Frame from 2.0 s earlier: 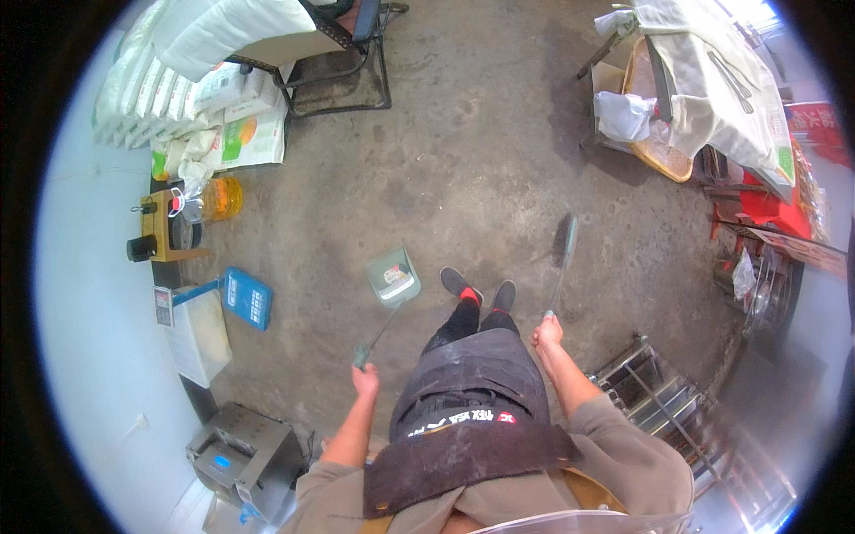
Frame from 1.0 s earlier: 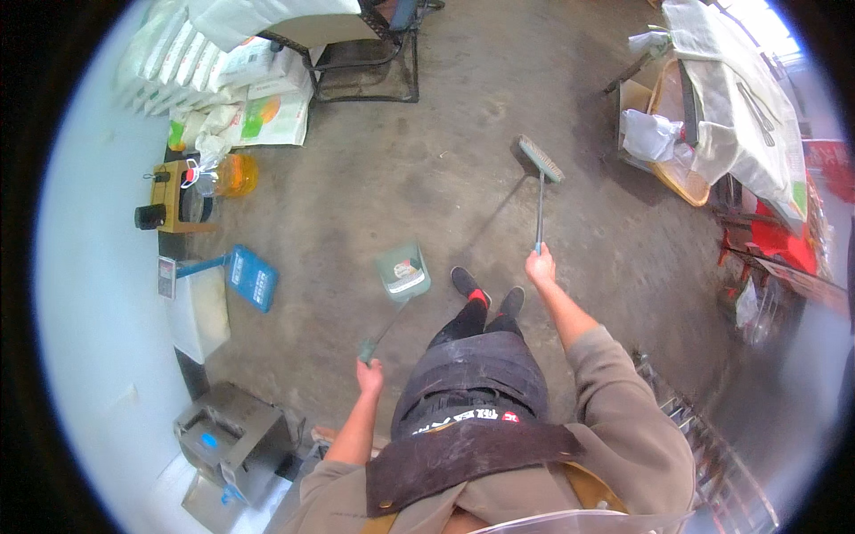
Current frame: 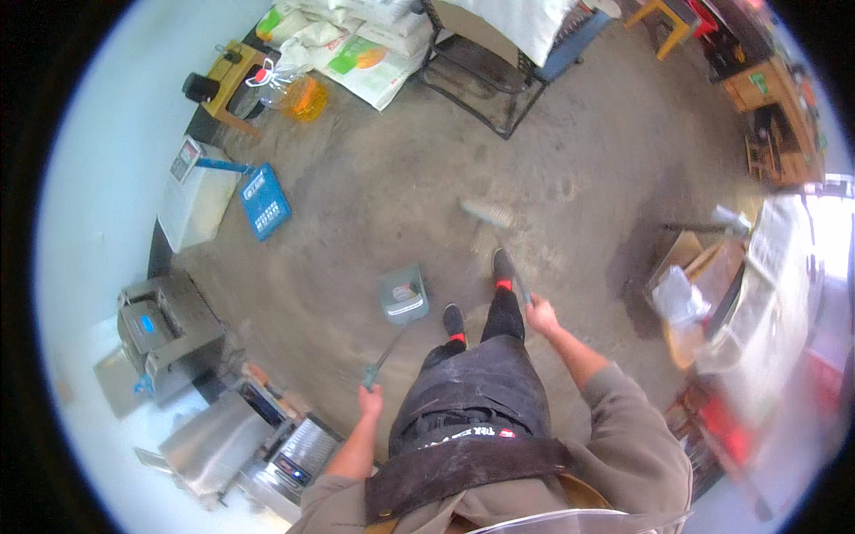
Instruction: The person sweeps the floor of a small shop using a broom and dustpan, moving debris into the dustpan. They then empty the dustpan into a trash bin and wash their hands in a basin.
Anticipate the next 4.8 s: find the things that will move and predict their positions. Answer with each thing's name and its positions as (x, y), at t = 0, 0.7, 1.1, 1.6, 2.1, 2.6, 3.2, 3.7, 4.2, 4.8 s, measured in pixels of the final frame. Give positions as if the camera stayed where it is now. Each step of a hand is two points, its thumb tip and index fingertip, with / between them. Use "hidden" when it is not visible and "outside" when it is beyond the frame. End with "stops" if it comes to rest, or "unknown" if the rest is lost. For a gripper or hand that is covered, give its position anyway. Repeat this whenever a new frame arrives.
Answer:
green long-handled broom: (486, 214) (387, 91) (430, 134) (421, 170) (387, 241) (455, 257) (477, 263) (523, 216) (457, 353) (482, 278)
green long-handled dustpan: (403, 294) (400, 282) (394, 282) (396, 292) (413, 321) (444, 359) (453, 353) (466, 352) (462, 359) (456, 375)
left hand: (376, 386)/(367, 381) (412, 383)/(401, 382) (407, 382)/(398, 381) (414, 386)/(404, 385) (463, 410)/(459, 412) (479, 434)/(474, 437) (471, 441)/(461, 440) (462, 430)/(451, 423) (465, 423)/(453, 416) (459, 448)/(449, 442)
right hand: (530, 303)/(534, 294) (454, 118)/(455, 107) (522, 197)/(520, 184) (541, 234)/(538, 221) (489, 241)/(478, 232) (588, 286)/(580, 272) (568, 309)/(567, 295) (576, 289)/(578, 280) (572, 358)/(566, 352) (550, 339)/(551, 328)

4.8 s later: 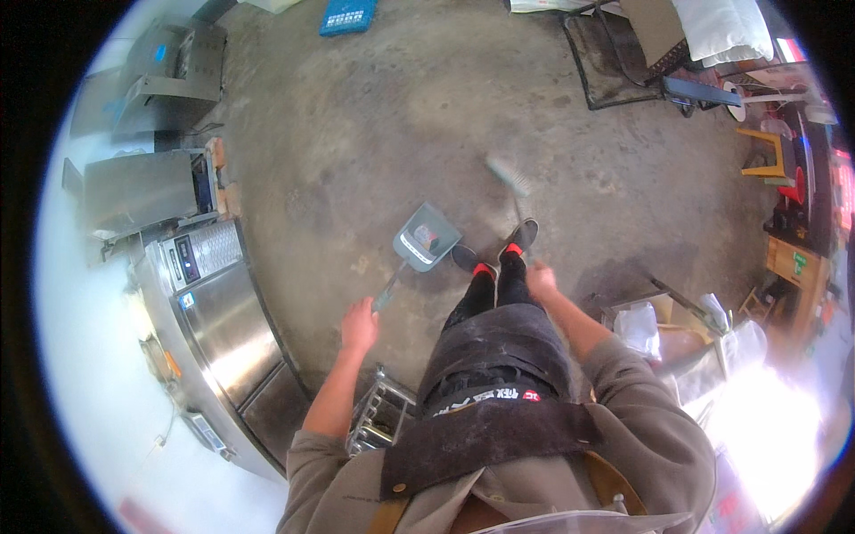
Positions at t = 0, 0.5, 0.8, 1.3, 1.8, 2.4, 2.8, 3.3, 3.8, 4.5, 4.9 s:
green long-handled broom: (509, 175) (427, 206) (470, 170) (392, 222) (551, 202) (539, 162) (704, 220) (725, 273) (755, 225) (775, 150) (769, 218)
green long-handled dustpan: (426, 238) (414, 244) (395, 264) (388, 268) (411, 234) (475, 219) (607, 207) (724, 206) (747, 180) (746, 166) (765, 184)
left hand: (376, 316)/(370, 302) (359, 340)/(352, 325) (351, 355)/(344, 342) (345, 352)/(340, 339) (355, 311)/(353, 300) (363, 263)/(362, 247) (500, 227)/(500, 212) (664, 178)/(660, 169) (712, 144)/(707, 136) (749, 155)/(745, 152) (768, 147)/(766, 141)
right hand: (528, 270)/(533, 264) (535, 294)/(533, 285) (508, 265)/(514, 255) (505, 292)/(502, 288) (544, 276)/(542, 278) (586, 285)/(585, 296) (668, 277)/(664, 284) (688, 308)/(685, 314) (734, 267)/(731, 269) (769, 173)/(766, 173) (760, 250)/(756, 249)

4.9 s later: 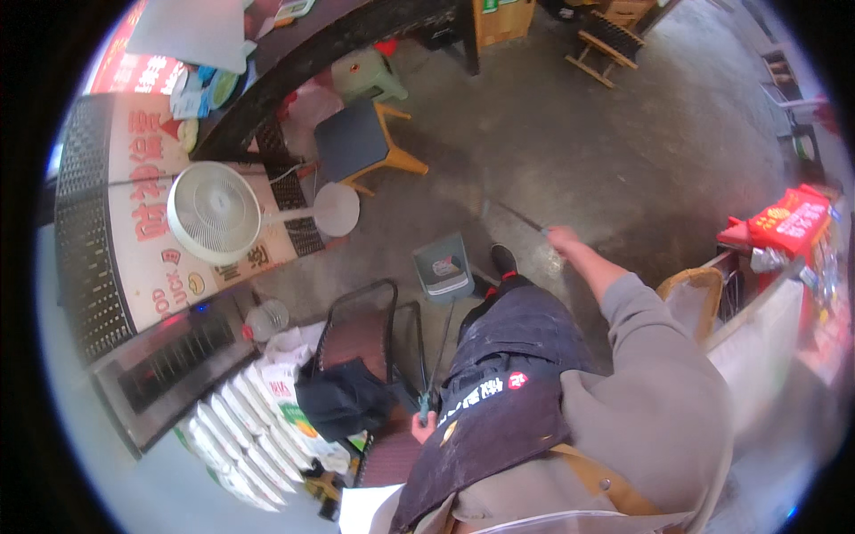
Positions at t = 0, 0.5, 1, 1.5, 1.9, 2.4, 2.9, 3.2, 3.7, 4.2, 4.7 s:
green long-handled broom: (480, 194) (561, 153) (438, 101) (578, 88) (670, 121) (622, 241) (676, 202) (723, 193) (701, 262) (749, 217) (697, 164)
green long-handled dustpan: (444, 270) (459, 239) (471, 191) (528, 134) (587, 98) (641, 88) (689, 109) (719, 117) (739, 122) (746, 130) (749, 135)
left hand: (431, 411)/(426, 411) (398, 366)/(395, 367) (433, 340)/(429, 342) (448, 251)/(443, 255) (469, 135)/(463, 138) (543, 33)/(535, 36) (633, 24)/(625, 32) (677, 28)/(672, 36) (716, 38)/(709, 42) (742, 59)/(734, 56) (759, 75)/(754, 71)
right hand: (546, 234)/(545, 233) (600, 233)/(601, 225) (489, 129)/(488, 131) (628, 151)/(625, 155) (655, 218)/(658, 217) (559, 266)/(556, 266) (658, 171)/(661, 169) (692, 180)/(689, 177) (693, 214)/(693, 213) (726, 157)/(717, 165) (699, 118)/(700, 117)

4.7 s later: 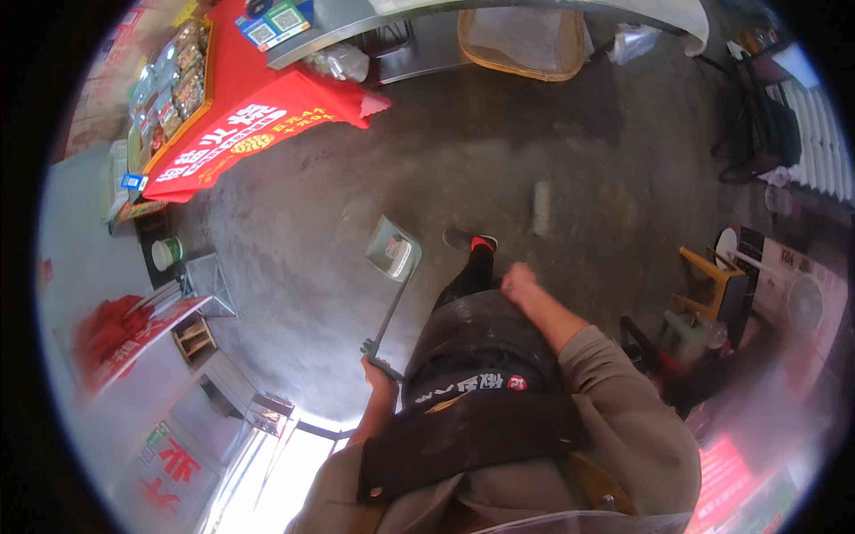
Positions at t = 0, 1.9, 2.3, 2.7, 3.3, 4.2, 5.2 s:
green long-handled broom: (541, 208) (450, 284) (475, 374) (456, 353) (437, 311) (404, 239) (410, 162)
green long-handled dustpan: (393, 250) (312, 275) (322, 267) (317, 263) (265, 286) (260, 297) (270, 277)
left hand: (363, 354)/(375, 357) (245, 341)/(253, 346) (236, 328)/(244, 335) (226, 322)/(233, 331) (221, 346)/(226, 352) (237, 353)/(243, 354) (230, 340)/(236, 342)
right hand: (515, 265)/(513, 266) (421, 364)/(423, 359) (414, 400)/(417, 396) (416, 352)/(413, 353) (390, 343)/(396, 337) (382, 284)/(389, 279) (391, 235)/(388, 237)

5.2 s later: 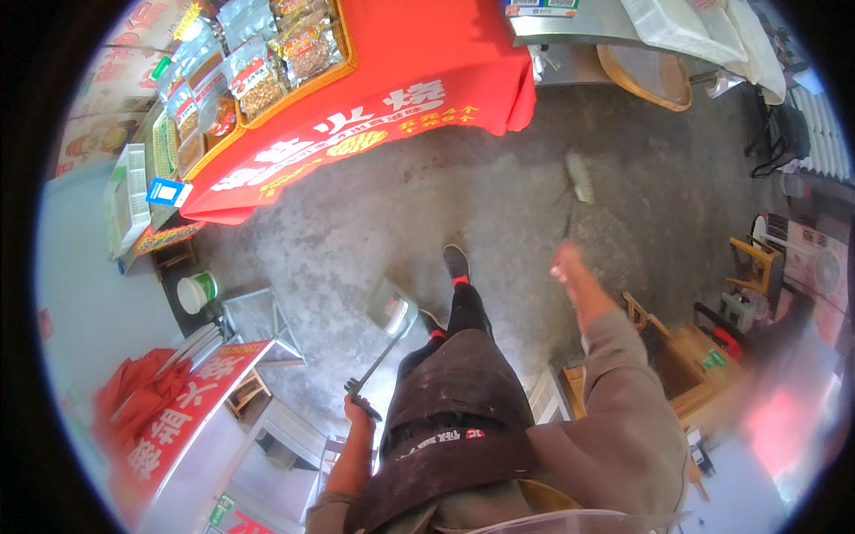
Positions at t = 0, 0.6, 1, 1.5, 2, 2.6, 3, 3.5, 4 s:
green long-handled broom: (578, 176) (566, 132) (439, 184) (444, 130) (346, 250) (464, 252) (347, 316) (366, 253) (263, 244)
green long-handled dustpan: (391, 307) (377, 295) (363, 299) (363, 336) (368, 361) (361, 368) (363, 387) (367, 394) (338, 383)
left hand: (346, 393)/(356, 394) (343, 415)/(351, 417) (355, 419)/(364, 418) (384, 443)/(392, 439) (402, 447)/(409, 442) (394, 449)/(400, 444) (406, 456)/(411, 451) (407, 455)/(412, 452) (389, 454)/(394, 449)
right hand: (561, 249)/(555, 251) (560, 220)/(565, 216) (487, 276)/(488, 266) (463, 205)/(463, 199) (434, 294)/(431, 286) (481, 294)/(482, 297) (411, 352)/(411, 356) (408, 295)/(410, 297) (329, 270)/(332, 270)

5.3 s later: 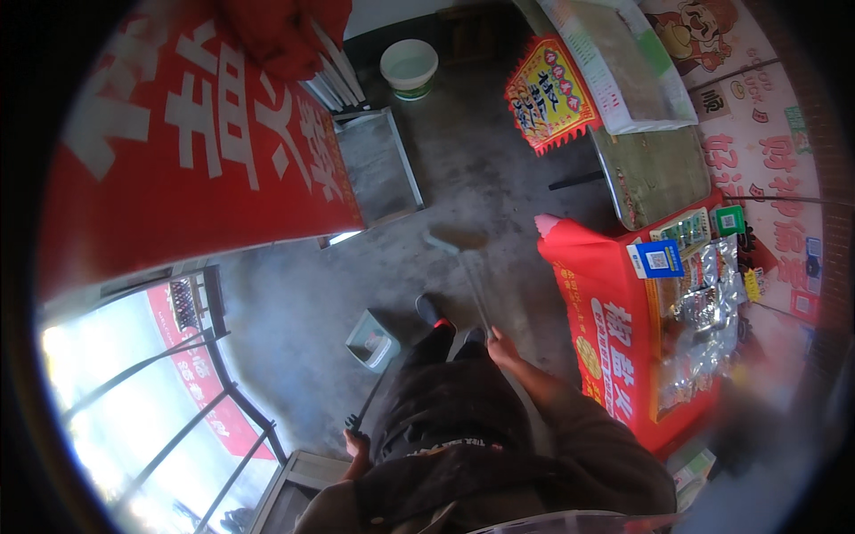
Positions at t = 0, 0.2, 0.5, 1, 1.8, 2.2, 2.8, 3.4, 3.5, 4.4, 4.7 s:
green long-handled broom: (450, 244) (429, 251) (504, 131) (467, 167) (463, 266) (392, 348) (354, 350) (253, 301) (239, 289) (241, 300) (218, 319)
green long-handled dustpan: (371, 342) (378, 338) (385, 328) (390, 336) (433, 420) (438, 433) (386, 443) (316, 414) (299, 413) (267, 418) (268, 433)
left hand: (361, 431)/(352, 429) (368, 427)/(363, 429) (378, 445)/(393, 441) (433, 464)/(443, 455) (495, 487)/(503, 482) (502, 490)/(510, 484) (464, 497)/(473, 490) (397, 486)/(406, 482) (377, 488)/(386, 485) (329, 490)/(333, 481) (329, 484)/(329, 474)
right hand: (492, 335)/(496, 323) (517, 341)/(515, 331) (539, 234)/(541, 237) (526, 246)/(526, 234) (510, 310)/(508, 306) (478, 367)/(476, 366) (418, 351)/(425, 355) (330, 312)/(336, 299) (313, 306)/(319, 293) (281, 300)/(285, 287) (256, 288)/(257, 282)

